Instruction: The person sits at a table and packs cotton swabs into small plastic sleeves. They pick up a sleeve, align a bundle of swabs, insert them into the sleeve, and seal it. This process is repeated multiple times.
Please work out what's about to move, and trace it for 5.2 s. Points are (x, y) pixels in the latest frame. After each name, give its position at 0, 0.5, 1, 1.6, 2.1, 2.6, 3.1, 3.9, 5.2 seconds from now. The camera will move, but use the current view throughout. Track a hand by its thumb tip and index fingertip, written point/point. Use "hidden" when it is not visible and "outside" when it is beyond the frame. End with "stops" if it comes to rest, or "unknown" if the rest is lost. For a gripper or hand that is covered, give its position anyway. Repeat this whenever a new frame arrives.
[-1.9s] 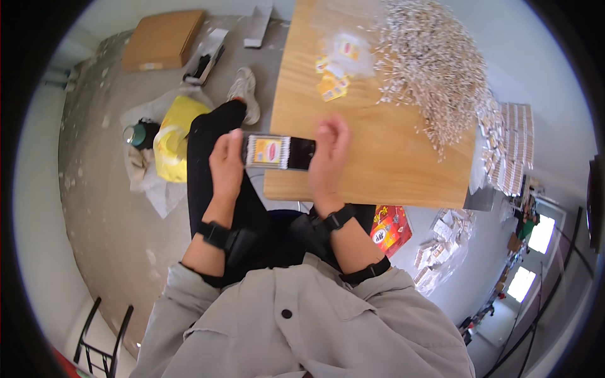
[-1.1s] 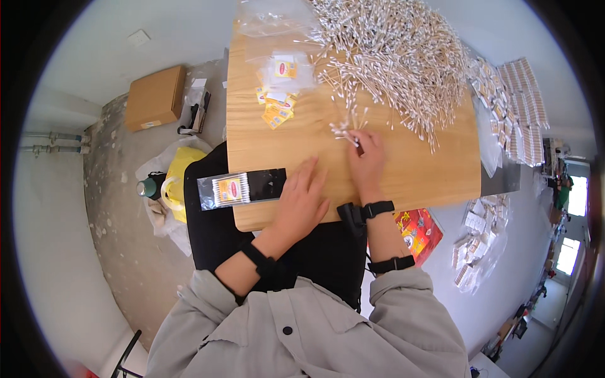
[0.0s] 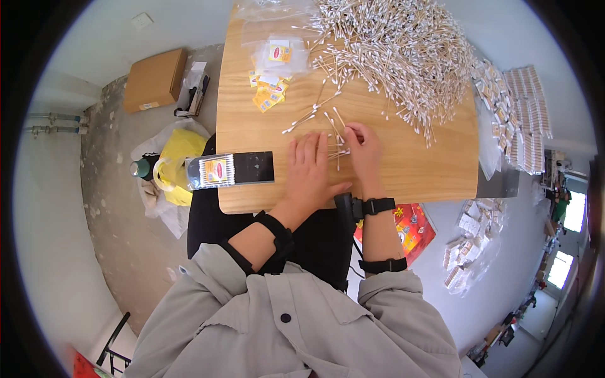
bundle of cotton swabs: (336, 146) (328, 151) (322, 157) (322, 156) (319, 152) (318, 156) (316, 153) (318, 150) (312, 155)
left hand: (344, 179)/(325, 135) (311, 162)/(320, 146) (324, 182)/(315, 145) (324, 184)/(317, 146) (322, 182)/(306, 131) (320, 181)/(306, 131) (323, 179)/(304, 129) (317, 178)/(310, 139) (315, 188)/(306, 147)
right hand: (347, 129)/(347, 126) (334, 134)/(339, 127) (315, 129)/(313, 118) (330, 108)/(332, 103) (358, 129)/(350, 122) (331, 151)/(334, 146) (326, 152)/(330, 147) (326, 163)/(332, 153) (317, 172)/(324, 168)

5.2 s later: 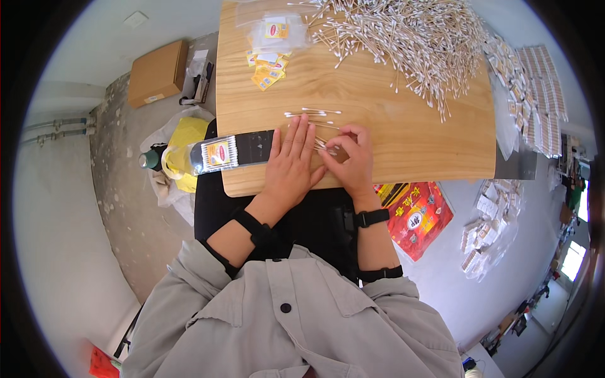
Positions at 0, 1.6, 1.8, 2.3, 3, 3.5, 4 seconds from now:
left hand: (323, 167)/(311, 124) (317, 181)/(308, 136) (316, 187)/(308, 140) (312, 193)/(308, 142) (309, 197)/(307, 147) stops

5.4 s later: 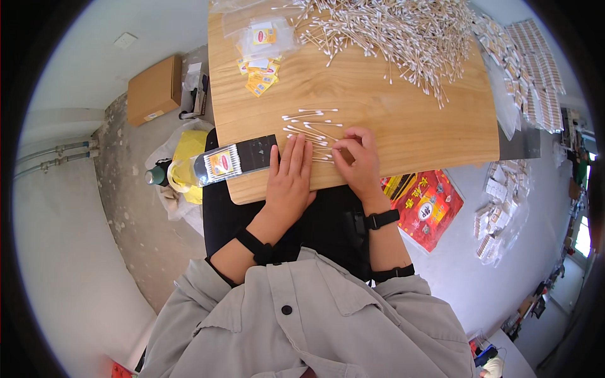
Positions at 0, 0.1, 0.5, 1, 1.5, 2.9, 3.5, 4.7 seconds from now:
left hand: (311, 192)/(310, 142) (311, 193)/(310, 143) (316, 191)/(311, 139) (316, 192)/(310, 137) (318, 159)/(296, 116) (318, 166)/(289, 115) (323, 172)/(303, 118) (320, 172)/(283, 123)
right hand: (337, 150)/(339, 145) (336, 150)/(339, 145) (338, 146)/(341, 141) (333, 146)/(336, 140) (357, 136)/(357, 126) (371, 116)/(358, 99) (337, 133)/(343, 119) (349, 117)/(344, 105)

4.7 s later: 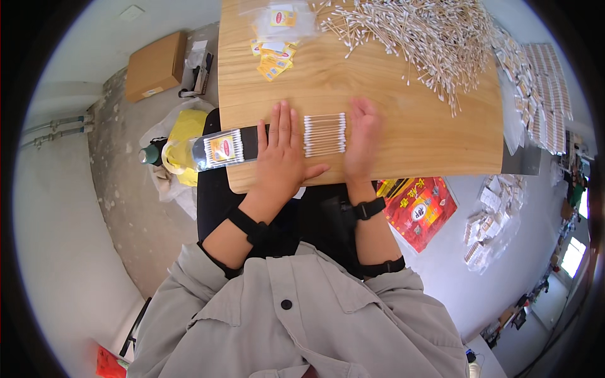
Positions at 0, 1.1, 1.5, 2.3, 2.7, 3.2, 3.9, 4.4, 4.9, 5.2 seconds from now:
bundle of cotton swabs: (324, 134) (323, 129) (325, 130) (309, 131) (290, 133) hidden hidden (281, 138) stops
few loose cotton swabs: hidden (323, 110) (322, 110) (336, 86) stops
left hand: (324, 166)/(292, 111) (333, 169)/(312, 111) (335, 170)/(314, 112) (320, 164)/(293, 113) (306, 162)/(270, 115) unknown
right hand: (362, 113)/(357, 99) (335, 108)/(338, 102) (330, 113)/(332, 107) (337, 107)/(328, 96) (356, 107)/(344, 92) (322, 106)/(324, 93) (328, 103)/(334, 82) (298, 109)/(298, 88) stops

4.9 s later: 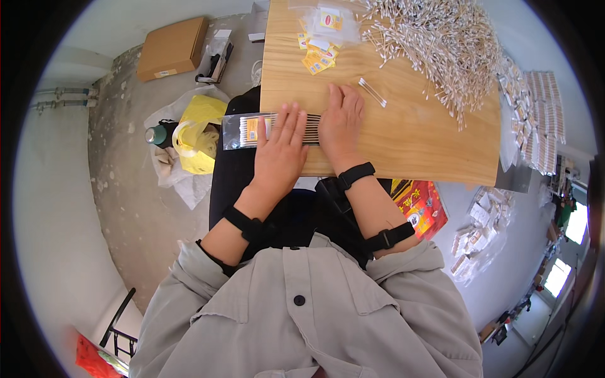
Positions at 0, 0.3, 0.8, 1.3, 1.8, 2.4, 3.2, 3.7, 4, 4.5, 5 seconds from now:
clear plastic sleeve with yellow label: (253, 130) (253, 130) (253, 130) (261, 131) (261, 130) (260, 129) (257, 129) (257, 129) (257, 129) (256, 128) (266, 127)
bundle of cotton swabs: (311, 129) (309, 129) (312, 129) (303, 130) (297, 128) (290, 128) stops
left hand: (304, 148)/(303, 113) (289, 138)/(282, 104) (306, 150)/(297, 113) (244, 117)/(251, 121) (241, 115)/(251, 119) (241, 115)/(250, 118) (284, 150)/(281, 144) (285, 143)/(281, 140) (286, 143)/(283, 141) (264, 127)/(258, 123) (245, 114)/(253, 120)
right hand: (334, 107)/(331, 85) (334, 108)/(332, 86) (333, 104)/(334, 86) (326, 104)/(327, 87) (320, 104)/(319, 86) (311, 103)/(314, 84) (306, 104)/(305, 82) stops

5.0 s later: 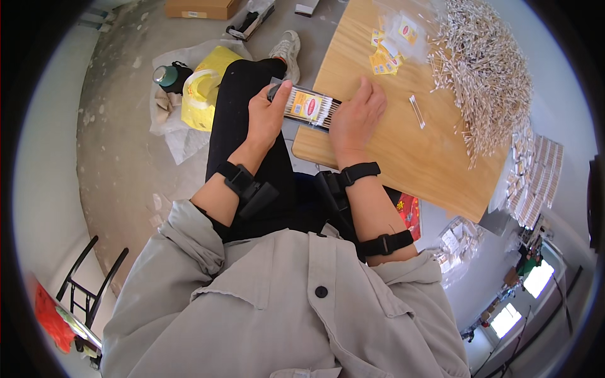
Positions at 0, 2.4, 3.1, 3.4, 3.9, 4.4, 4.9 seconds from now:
few loose cotton swabs: (417, 111) (417, 111) (393, 124) (393, 111) (393, 119) (393, 127) (393, 129)
left hand: (288, 84)/(291, 92) (285, 84)/(289, 95) (384, 151)/(392, 112) (381, 154)/(392, 119) unknown
right hand: (354, 96)/(363, 79) (331, 94)/(339, 80) (397, 119)/(408, 111) (429, 77)/(440, 75) (434, 113)/(438, 112) (440, 99)/(446, 96) (428, 98)/(433, 93)

